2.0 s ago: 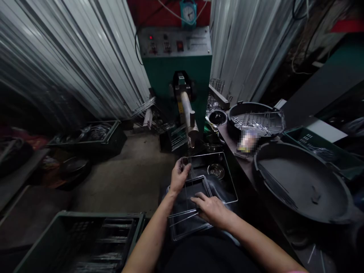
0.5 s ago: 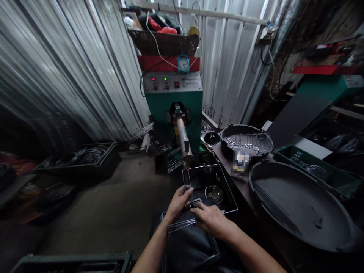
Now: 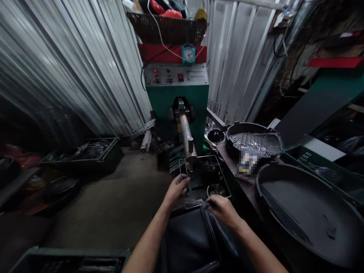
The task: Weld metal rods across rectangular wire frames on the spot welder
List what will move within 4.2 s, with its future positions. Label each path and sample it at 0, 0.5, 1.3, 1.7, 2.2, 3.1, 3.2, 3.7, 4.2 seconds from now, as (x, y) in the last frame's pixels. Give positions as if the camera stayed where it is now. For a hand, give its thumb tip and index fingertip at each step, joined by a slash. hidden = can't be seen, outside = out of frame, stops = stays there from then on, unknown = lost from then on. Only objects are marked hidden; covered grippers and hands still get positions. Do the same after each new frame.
rectangular wire frame: (205, 180) (199, 157) (195, 183) (193, 200) (184, 211) (197, 209) (197, 208) (196, 202) (197, 199)
bunch of thin metal rods: (198, 203) (202, 171) (226, 197) (231, 205) (225, 211) (206, 241) (205, 240) (206, 230) (206, 225)
left hand: (190, 178)/(188, 180) (188, 154)/(184, 156) unknown
right hand: (208, 207)/(206, 203) (205, 170)/(207, 170) (224, 192)/(224, 191) (229, 196)/(227, 192) (222, 208)/(222, 201) (204, 248)/(193, 226) (204, 248)/(194, 225) (202, 238)/(194, 218) (203, 234)/(195, 214)

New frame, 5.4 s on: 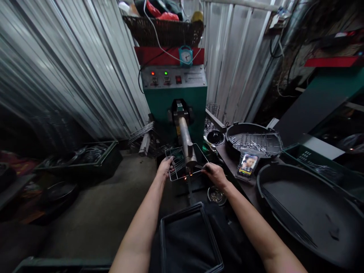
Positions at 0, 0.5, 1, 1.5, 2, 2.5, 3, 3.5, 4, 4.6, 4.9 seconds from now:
rectangular wire frame: (186, 162) (182, 170) (188, 224) (174, 227) (179, 221) (180, 218) (181, 212) (181, 212) (183, 187) (176, 168) (175, 165)
bunch of thin metal rods: (199, 172) (227, 200) (233, 199) (226, 216) (194, 258) (191, 246) (192, 235) (193, 233) (201, 168) hidden hidden
left hand: (175, 156)/(174, 158) (168, 167)/(167, 169) (169, 211)/(170, 209) (156, 217)/(157, 214) (161, 212)/(161, 210) (163, 208)/(163, 207) (163, 204)/(164, 203) (165, 204)/(165, 202) (166, 179)/(166, 178) (163, 162)/(163, 163) (164, 158)/(163, 160)
right hand: (203, 171)/(204, 171) (222, 195)/(224, 193) (230, 197)/(229, 196) (223, 213)/(220, 207) (209, 260)/(197, 235) (207, 250)/(198, 233) (208, 241)/(200, 228) (208, 239)/(200, 226) (198, 173)/(199, 175) (189, 164)/(191, 166) (187, 161)/(190, 162)

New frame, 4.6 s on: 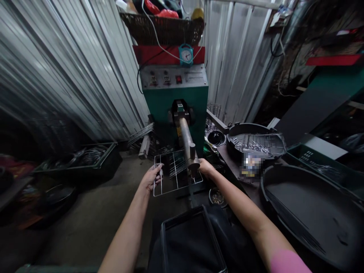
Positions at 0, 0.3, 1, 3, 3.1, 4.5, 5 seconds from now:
rectangular wire frame: hidden hidden hidden hidden hidden (194, 252) (185, 265)
bunch of thin metal rods: hidden hidden hidden hidden hidden (228, 223) (234, 229)
left hand: (163, 164)/(163, 166) (163, 160)/(162, 162) (171, 180)/(171, 179) (182, 236)/(187, 226) (182, 237)/(188, 226) (164, 237)/(164, 234) (160, 234)/(162, 236)
right hand: (189, 167)/(192, 168) (188, 163)/(191, 164) (203, 178)/(203, 178) unknown

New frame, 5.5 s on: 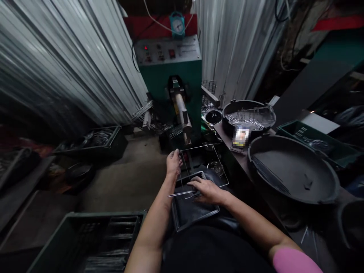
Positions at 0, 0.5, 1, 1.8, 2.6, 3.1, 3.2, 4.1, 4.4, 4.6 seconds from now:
rectangular wire frame: (202, 168) (208, 167) (208, 165) (209, 159) (201, 143) (195, 128) (195, 129) (191, 142) (191, 164) (189, 174)
bunch of thin metal rods: (185, 193) (187, 195) (188, 191) (188, 184) (197, 158) (198, 138) (198, 138) (218, 154) (224, 159) (220, 166)
left hand: (179, 148)/(179, 153) (189, 156)/(186, 153) (192, 158)/(188, 154) (192, 151)/(189, 149) (187, 141)/(186, 144) unknown
right hand: (195, 200)/(186, 183) (198, 198)/(189, 184) (199, 193)/(190, 180) (197, 186)/(192, 175) (202, 160)/(200, 158) (199, 139)/(199, 139) (199, 139)/(199, 138) unknown

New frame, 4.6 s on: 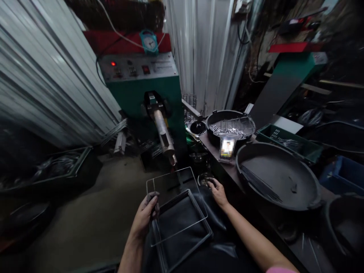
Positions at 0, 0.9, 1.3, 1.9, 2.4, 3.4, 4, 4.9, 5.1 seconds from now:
rectangular wire frame: (176, 204) (177, 197) (180, 194) (181, 191) (175, 174) (164, 153) (170, 200) (165, 209) (168, 206)
bunch of thin metal rods: (210, 184) (185, 221) (188, 216) (179, 212) (179, 188) (179, 159) (211, 177) (204, 188) (185, 228)
left hand: (157, 197)/(159, 194) (158, 193)/(160, 191) (162, 189)/(164, 188) (162, 185)/(164, 184) (157, 170)/(159, 169) (152, 150)/(152, 152) (154, 198)/(154, 195) (145, 204)/(145, 201) (147, 201)/(149, 198)
right hand: (209, 182)/(208, 178) (189, 225)/(179, 209) (190, 223)/(180, 207) (188, 218)/(179, 202) (187, 193)/(182, 181) (183, 159)/(184, 157) (211, 174)/(209, 175) (201, 196)/(196, 189) (197, 232)/(184, 210)

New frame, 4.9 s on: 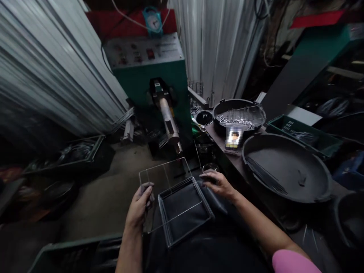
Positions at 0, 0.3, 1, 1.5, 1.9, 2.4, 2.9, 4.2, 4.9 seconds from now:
rectangular wire frame: (170, 193) (172, 191) (172, 187) (173, 185) (170, 171) (164, 151) (163, 147) hidden hidden
bunch of thin metal rods: (207, 177) (188, 211) (186, 203) (185, 198) (196, 167) (183, 147) hidden (212, 184) (210, 174)
left hand: (151, 188)/(152, 186) (154, 185)/(155, 183) (153, 183)/(156, 181) (155, 180)/(157, 178) (151, 168)/(153, 167) (149, 146)/(150, 147) (147, 144)/(148, 145) (156, 190)/(156, 190) (157, 197)/(158, 196)
right hand: (204, 184)/(199, 177) (199, 216)/(187, 196) (197, 204)/(187, 193) (197, 199)/(188, 191) (193, 168)/(191, 160) (177, 145)/(181, 146) (174, 142)/(176, 143) (210, 184)/(209, 183) (210, 186)/(211, 178)

